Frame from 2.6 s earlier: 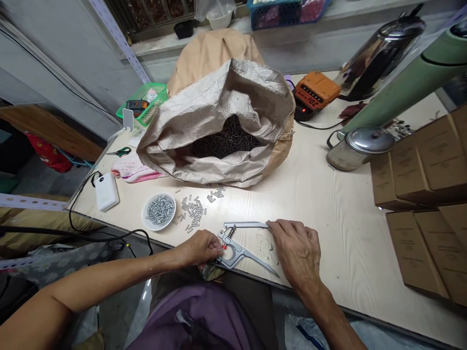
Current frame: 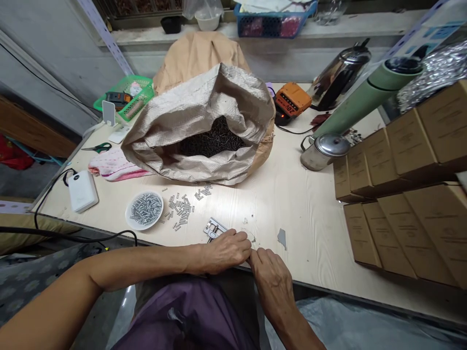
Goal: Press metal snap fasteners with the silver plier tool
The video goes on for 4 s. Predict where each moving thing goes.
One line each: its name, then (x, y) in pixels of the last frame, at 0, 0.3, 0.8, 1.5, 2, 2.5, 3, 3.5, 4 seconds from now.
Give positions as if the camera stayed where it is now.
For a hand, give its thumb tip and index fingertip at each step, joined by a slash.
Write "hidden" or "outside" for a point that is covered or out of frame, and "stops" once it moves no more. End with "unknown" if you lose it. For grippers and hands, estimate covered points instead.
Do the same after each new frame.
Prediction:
silver plier tool: (231, 243) (230, 240) (221, 236) (232, 226) (214, 229) (227, 239) stops
left hand: (235, 257)/(241, 257) (236, 255)/(249, 245) (178, 211)/(183, 198) (158, 202)/(158, 204) (152, 202)/(155, 204) (209, 238)/(210, 242) (211, 241)/(209, 246) (208, 246)/(209, 250) (207, 247)/(208, 249)
right hand: (259, 257)/(252, 265) (253, 252)/(251, 243) (229, 245)/(231, 249) (237, 243)/(241, 243) (224, 241)/(227, 247) (240, 248)/(241, 250) (241, 248)/(240, 252) (241, 248)/(240, 253) (242, 247)/(238, 249)

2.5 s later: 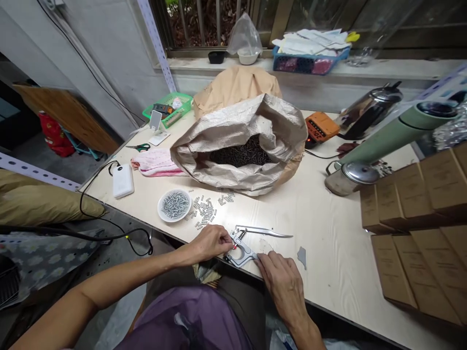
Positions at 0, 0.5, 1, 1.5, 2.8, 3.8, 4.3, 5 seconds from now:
left hand: (230, 244)/(230, 248) (231, 247)/(227, 252) (227, 252)/(227, 256) (225, 252)/(226, 255) (226, 252)/(226, 255) (248, 257)/(250, 244) (262, 264)/(261, 248) (251, 255)/(258, 230)
right hand: (260, 258)/(260, 262) (261, 259)/(259, 264) (261, 259)/(258, 264) (262, 258)/(257, 260) (245, 253)/(240, 247) (272, 260)/(271, 245) unknown

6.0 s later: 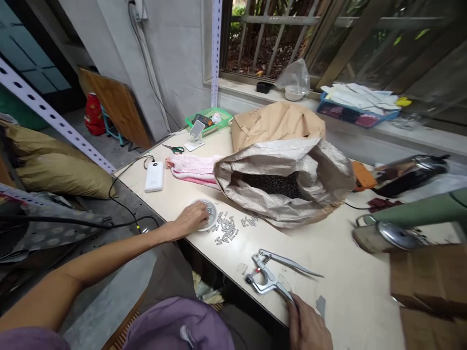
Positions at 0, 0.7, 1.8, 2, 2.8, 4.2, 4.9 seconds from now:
silver plier tool: (269, 265) (272, 278) (270, 278) (270, 279) (268, 282) (264, 280) (265, 262)
left hand: (205, 218)/(204, 223) (258, 279)/(257, 280) (253, 278)/(247, 277) (253, 281)/(244, 279) (259, 286)/(244, 285) (274, 297)/(268, 290) (234, 224)/(237, 221)

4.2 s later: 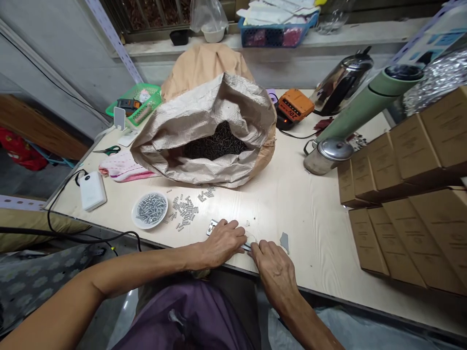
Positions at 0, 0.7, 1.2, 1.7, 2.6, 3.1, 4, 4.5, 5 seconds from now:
silver plier tool: (232, 239) (222, 225) hidden hidden (228, 236) stops
left hand: (244, 250)/(238, 246) (175, 204)/(179, 199) (156, 208)/(157, 209) (155, 205)/(160, 204) (214, 237)/(210, 239) (209, 245)/(208, 247) (215, 249)/(208, 249) (214, 248)/(209, 249) (205, 245)/(205, 247)
right hand: (257, 247)/(254, 252) (242, 243)/(240, 242) unknown

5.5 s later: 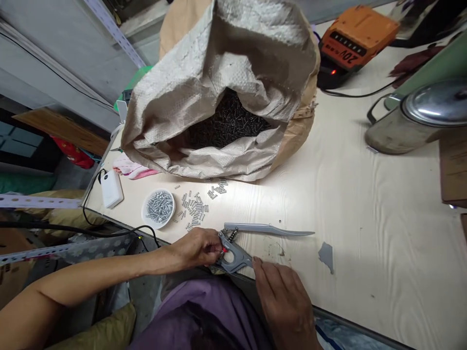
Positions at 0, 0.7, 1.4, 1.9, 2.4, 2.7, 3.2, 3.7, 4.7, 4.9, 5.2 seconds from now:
silver plier tool: (243, 251) (242, 248) (239, 246) (239, 248) (240, 248) (241, 248) (247, 249) (245, 248) (228, 230) (234, 227) (244, 222)
left hand: (211, 252)/(214, 257) (213, 253)/(216, 258) (220, 254)/(218, 258) (220, 256)/(216, 256) (220, 255)/(217, 256) (220, 253)/(217, 255) (260, 275)/(265, 241) (264, 267)/(257, 250) (156, 202)/(160, 202) (166, 200)/(168, 199) (169, 198)/(172, 201)
right hand: (262, 274)/(252, 259) (261, 266)/(249, 251) (236, 261)/(223, 251) (281, 236)/(270, 215) (261, 259)/(265, 222) (266, 257)/(269, 228) (269, 260)/(267, 241) (283, 266)/(270, 256) (251, 258)/(250, 249) unknown

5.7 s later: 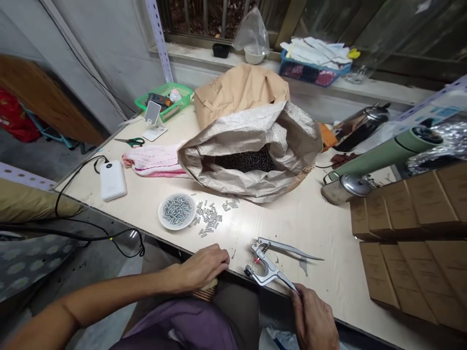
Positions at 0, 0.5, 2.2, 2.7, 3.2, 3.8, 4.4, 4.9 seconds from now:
silver plier tool: (273, 265) (257, 250) (255, 255) (255, 255) (255, 255) (256, 251) stops
chair with slatted bamboo seat: hidden hidden outside (211, 338) (202, 298) (202, 298) (202, 298) hidden
left hand: (224, 260)/(224, 265) (233, 246)/(233, 245) (229, 254)/(225, 246) (228, 245)/(230, 244) (227, 246)/(230, 246) (236, 249)/(237, 248) (242, 251)/(237, 253) (245, 255)/(236, 255)
right hand: (291, 295)/(289, 287) (274, 269)/(270, 263) (247, 339)/(244, 326) (248, 331)/(244, 326) unknown

